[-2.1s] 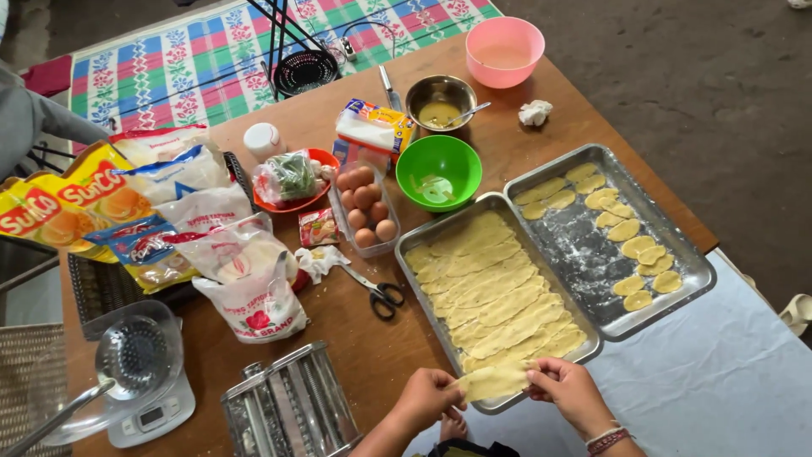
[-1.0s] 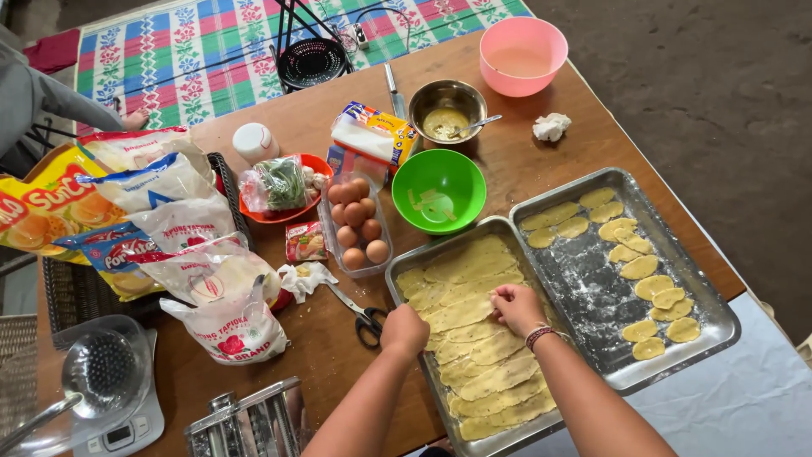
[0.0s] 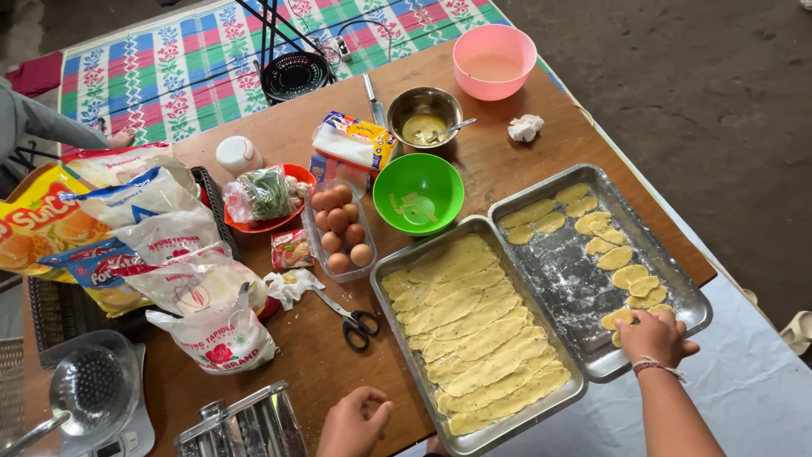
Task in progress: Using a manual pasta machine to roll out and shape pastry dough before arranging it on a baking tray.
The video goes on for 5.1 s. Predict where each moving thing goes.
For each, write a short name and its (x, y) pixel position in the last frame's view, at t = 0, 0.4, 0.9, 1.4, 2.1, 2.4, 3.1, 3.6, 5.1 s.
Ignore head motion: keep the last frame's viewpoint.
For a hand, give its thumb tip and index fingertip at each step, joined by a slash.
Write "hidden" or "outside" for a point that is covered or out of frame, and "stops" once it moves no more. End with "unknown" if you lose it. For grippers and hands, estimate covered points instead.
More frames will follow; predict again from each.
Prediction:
flat dough piece: (615, 319) (614, 319) (622, 307) (568, 294) (609, 259) (562, 276) (547, 249) (581, 325) (463, 334)
left hand: (391, 404)/(390, 408) (362, 416)/(361, 420) (351, 424)/(352, 429) (350, 427)/(350, 430) (340, 426)/(340, 425) (342, 429)/(343, 424) (339, 427)/(340, 419) (340, 428)/(342, 420) outside
right hand: (620, 320)/(627, 319) (632, 317)/(624, 323) (618, 315)/(619, 322) (582, 297)/(586, 293) (603, 256)/(598, 253) (568, 297)/(562, 289) (553, 262)/(556, 270) (606, 344)/(584, 330) (466, 326)/(468, 316)

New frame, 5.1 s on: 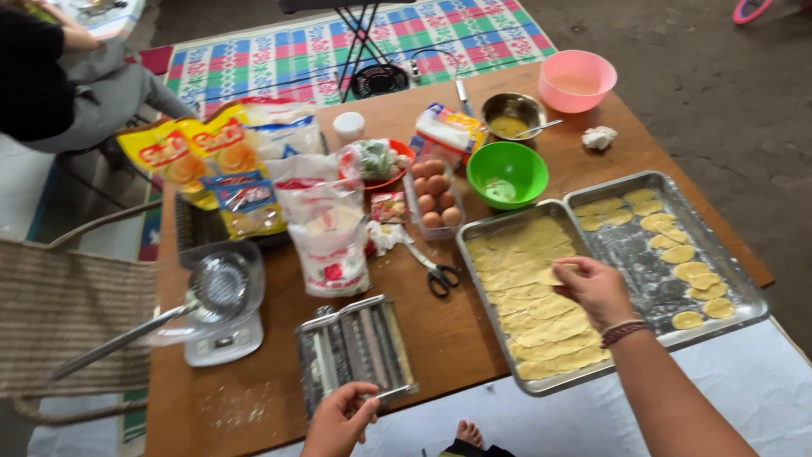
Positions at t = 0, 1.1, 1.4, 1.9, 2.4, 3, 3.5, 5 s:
flat dough piece: (553, 274) (325, 360) (329, 357) (325, 359) (325, 362) (329, 368) stops
pasta machine crank with white grip: hidden outside outside outside outside (393, 453) outside outside
left hand: (374, 400)/(378, 395) (315, 362)/(316, 358) (317, 357)/(316, 356) (311, 360)/(313, 357) (310, 361)/(314, 359) (318, 363)/(315, 360) (283, 346)/(290, 351) (307, 344)/(341, 355)
right hand: (554, 270)/(554, 266) (349, 385)/(348, 382) outside outside outside outside outside outside

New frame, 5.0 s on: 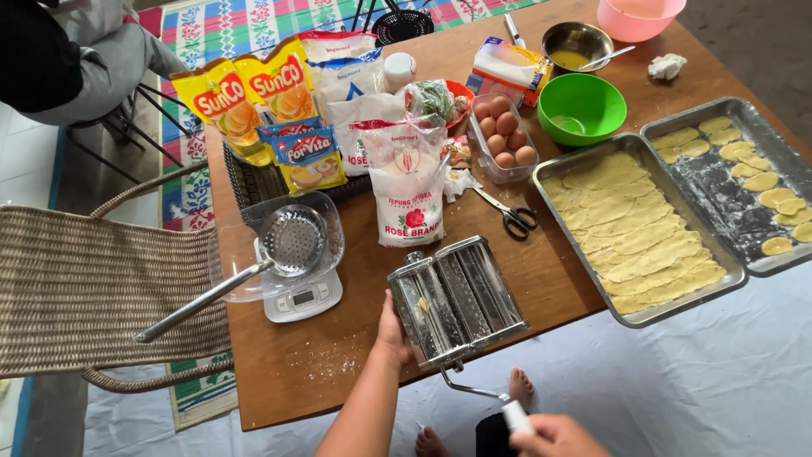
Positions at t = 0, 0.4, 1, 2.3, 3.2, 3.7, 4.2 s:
flat dough piece: (422, 306) (422, 306) hidden (371, 330) (539, 342) (649, 314) (659, 259)
pasta machine crank with white grip: (506, 401) (466, 396) (466, 415) (490, 394) (490, 394) (490, 394) hidden
left hand: (387, 288)/(423, 296) (386, 288)/(418, 297) (385, 288)/(417, 295) (357, 320)/(367, 315) (520, 348)/(525, 335) (616, 330)/(613, 335) (620, 267)/(624, 271)
right hand: (514, 437)/(518, 447) (467, 423)/(475, 430) outside (532, 396)/(530, 394) (551, 334)/(561, 337) (673, 299)/(680, 303) (687, 253)/(687, 253)

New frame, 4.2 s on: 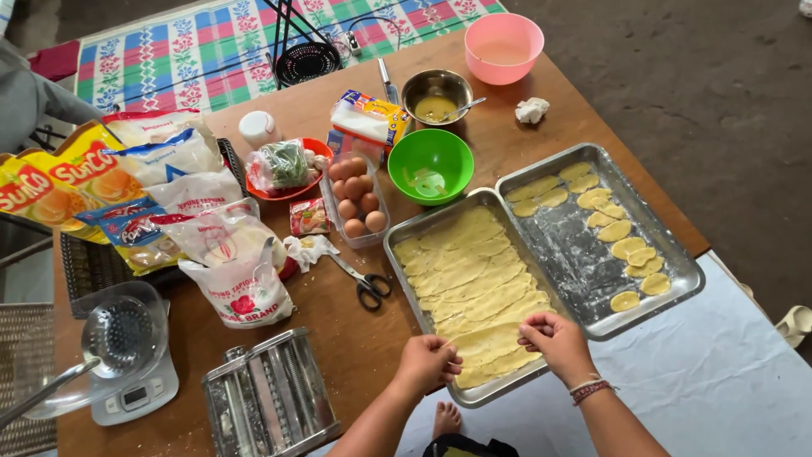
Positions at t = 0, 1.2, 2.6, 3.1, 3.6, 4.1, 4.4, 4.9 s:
flat dough piece: (487, 340) (430, 241) (447, 235) stops
flat dough piece: (624, 301) (624, 301) (624, 301) (618, 299) (554, 282) (363, 371) (309, 421) (227, 418)
left hand: (454, 348)/(458, 352) (404, 245)/(401, 252) (396, 359)/(398, 362) (394, 367)/(396, 368) (398, 365)/(402, 367) (373, 377)/(374, 372) (309, 425)/(310, 421) (225, 418)/(230, 417)
right hand: (521, 328)/(522, 328) (465, 234)/(458, 225) (625, 304)/(632, 312) (623, 304)/(628, 304) (552, 289)/(555, 288) (369, 373)/(370, 371) (321, 414)/(320, 404) outside

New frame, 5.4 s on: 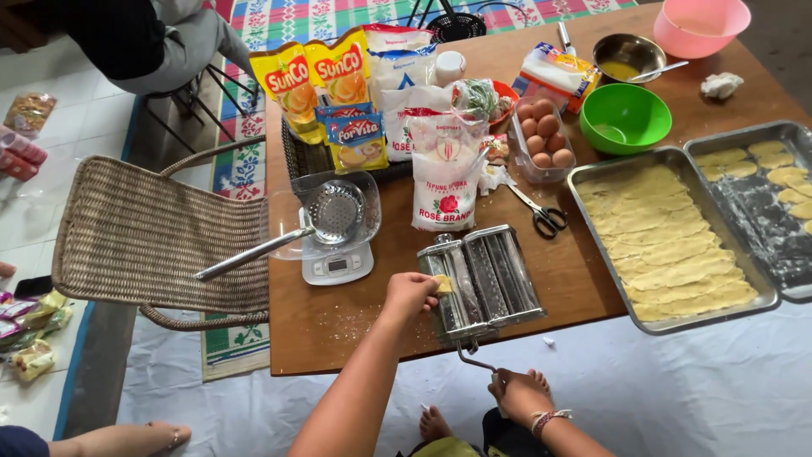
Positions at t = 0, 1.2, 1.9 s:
pasta machine crank with white grip: (492, 372) (457, 391) (481, 382)
right hand: (493, 383)/(500, 390) (455, 427)/(445, 423) (477, 402)/(480, 407)

